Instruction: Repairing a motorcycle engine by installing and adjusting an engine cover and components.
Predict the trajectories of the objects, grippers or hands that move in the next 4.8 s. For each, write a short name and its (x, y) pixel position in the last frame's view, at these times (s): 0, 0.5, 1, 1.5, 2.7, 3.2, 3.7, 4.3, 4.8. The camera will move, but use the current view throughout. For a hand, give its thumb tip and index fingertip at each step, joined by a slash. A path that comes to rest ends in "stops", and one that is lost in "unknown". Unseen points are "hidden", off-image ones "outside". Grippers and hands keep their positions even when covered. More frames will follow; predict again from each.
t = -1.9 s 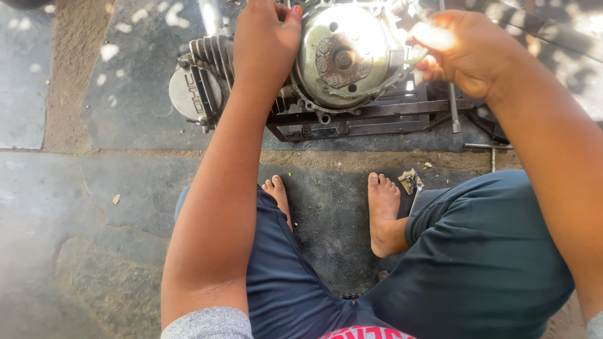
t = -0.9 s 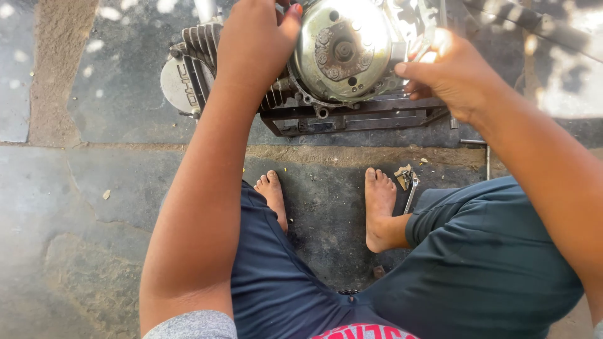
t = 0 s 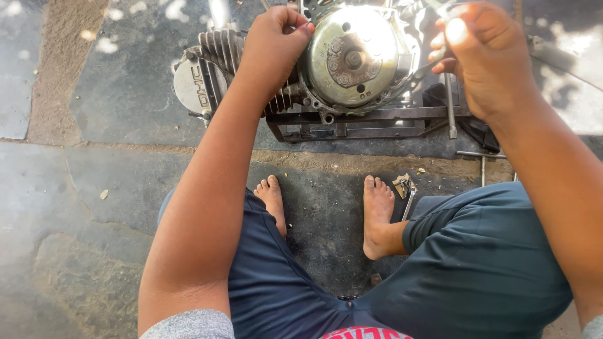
thin green engine cover gasket: (367, 49) (365, 62) (364, 59) (357, 55) (353, 66) stops
left hand: (310, 26)/(305, 29) (310, 23)/(303, 32) (310, 17)/(305, 27) (296, 26)/(279, 24) (297, 54)/(289, 64) (315, 65)/(310, 79) (317, 82)/(311, 95) (319, 88)/(309, 93) (321, 88)/(308, 95)
right hand: (453, 27)/(450, 30) (425, 60)/(419, 61) (421, 60)/(418, 65) (410, 75)/(410, 86) (418, 75)/(412, 84) (426, 74)/(418, 81) (420, 73)/(415, 84) (413, 78)/(413, 84) (390, 100)/(394, 107)

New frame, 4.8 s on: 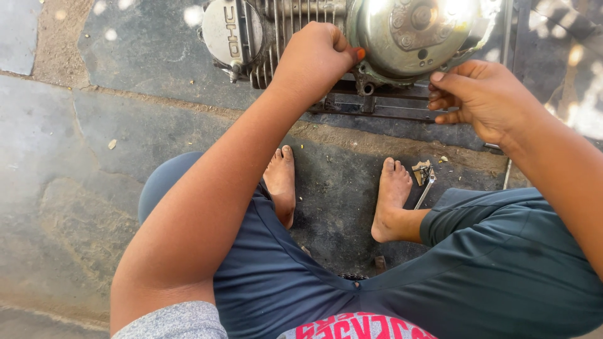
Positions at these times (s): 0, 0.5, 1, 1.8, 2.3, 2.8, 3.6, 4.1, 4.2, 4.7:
thin green engine cover gasket: (420, 28) (419, 28) outside outside (414, 8) (402, 16) (394, 9) (394, 14) stops
left hand: (362, 52)/(343, 59) (357, 51)/(343, 58) (324, 6)/(312, 6) outside outside outside outside outside outside outside
right hand: (437, 77)/(439, 86) (438, 77)/(439, 84) (541, 26)/(538, 30) outside outside outside unknown

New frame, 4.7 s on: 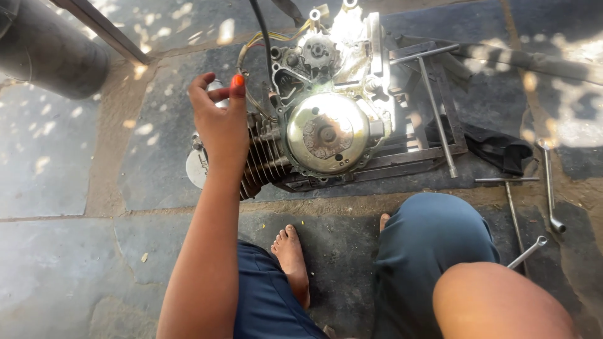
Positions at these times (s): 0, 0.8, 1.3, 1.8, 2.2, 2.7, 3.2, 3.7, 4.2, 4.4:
left hand: (241, 79)/(210, 76) (234, 95)/(197, 82) (282, 102)/(252, 83) (364, 143)/(356, 127) (334, 139)/(336, 134) (332, 152)/(341, 148) (332, 151)/(341, 147) (341, 162)/(358, 144) (345, 157)/(349, 146) (354, 155)/(351, 145)
right hand: (254, 254)/(262, 172) (368, 118)/(379, 76) (478, 104)/(493, 103) (469, 94)/(476, 95) (476, 101)/(486, 95) (466, 118)/(470, 107) (462, 116)/(466, 105) (448, 120)/(455, 104) stops

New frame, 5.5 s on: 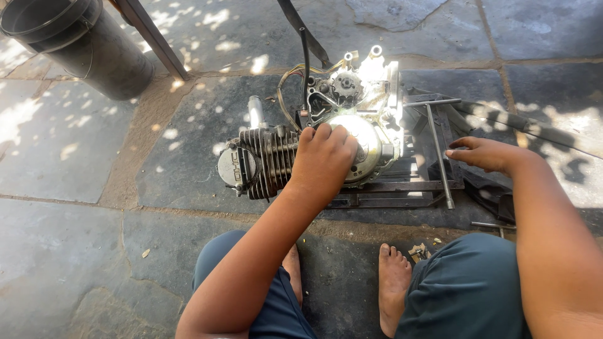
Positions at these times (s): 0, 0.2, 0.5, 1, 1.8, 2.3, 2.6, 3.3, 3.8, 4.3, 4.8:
left hand: (338, 152)/(344, 151) (339, 155)/(344, 155) (342, 153)/(343, 153) (358, 159)/(355, 143) (354, 158)/(352, 144) (377, 171)/(368, 135) (369, 173)/(364, 136) (370, 169)/(359, 137) (369, 164)/(356, 138) (380, 162)/(360, 135) (374, 173)/(359, 131)
right hand: (447, 154)/(455, 144) (450, 154)/(457, 145) (447, 154)/(454, 144) (440, 153)/(448, 142) (432, 155)/(440, 143) (441, 154)/(454, 141) (431, 157)/(438, 146) (431, 158)/(438, 147) (429, 158)/(436, 146) (426, 159)/(432, 146) (417, 160)/(422, 148)

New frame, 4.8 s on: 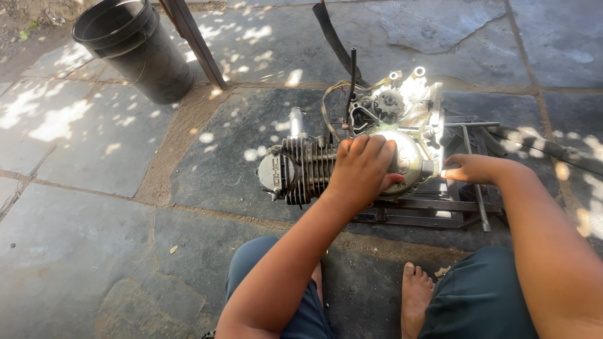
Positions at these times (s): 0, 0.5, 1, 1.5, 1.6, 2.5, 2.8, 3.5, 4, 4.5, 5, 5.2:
left hand: (400, 183)/(388, 142) (379, 190)/(393, 153) (378, 189)/(393, 151) (382, 189)/(388, 147) (386, 185)/(383, 151) (393, 177)/(378, 163) (393, 177)/(380, 164) (393, 179)/(380, 167) (393, 176)/(377, 167) (388, 174)/(380, 172) (382, 174)/(380, 172) (388, 174)/(380, 173)

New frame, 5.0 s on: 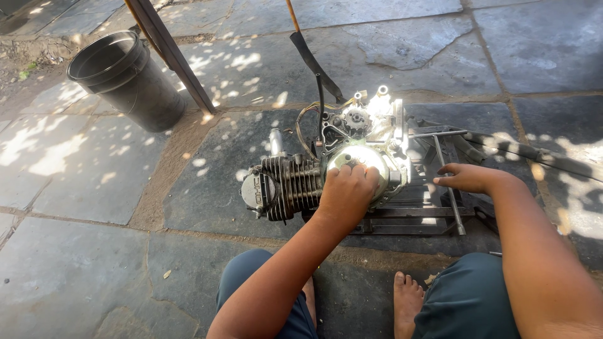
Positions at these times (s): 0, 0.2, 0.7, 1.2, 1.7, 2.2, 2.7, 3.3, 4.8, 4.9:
left hand: (367, 183)/(364, 181) (373, 183)/(365, 182) (378, 184)/(365, 182) (373, 185)/(362, 174) (371, 183)/(365, 180) (362, 181)/(370, 172) (383, 217)/(400, 176) (378, 210)/(393, 170) (384, 209)/(391, 165) (377, 215)/(395, 171)

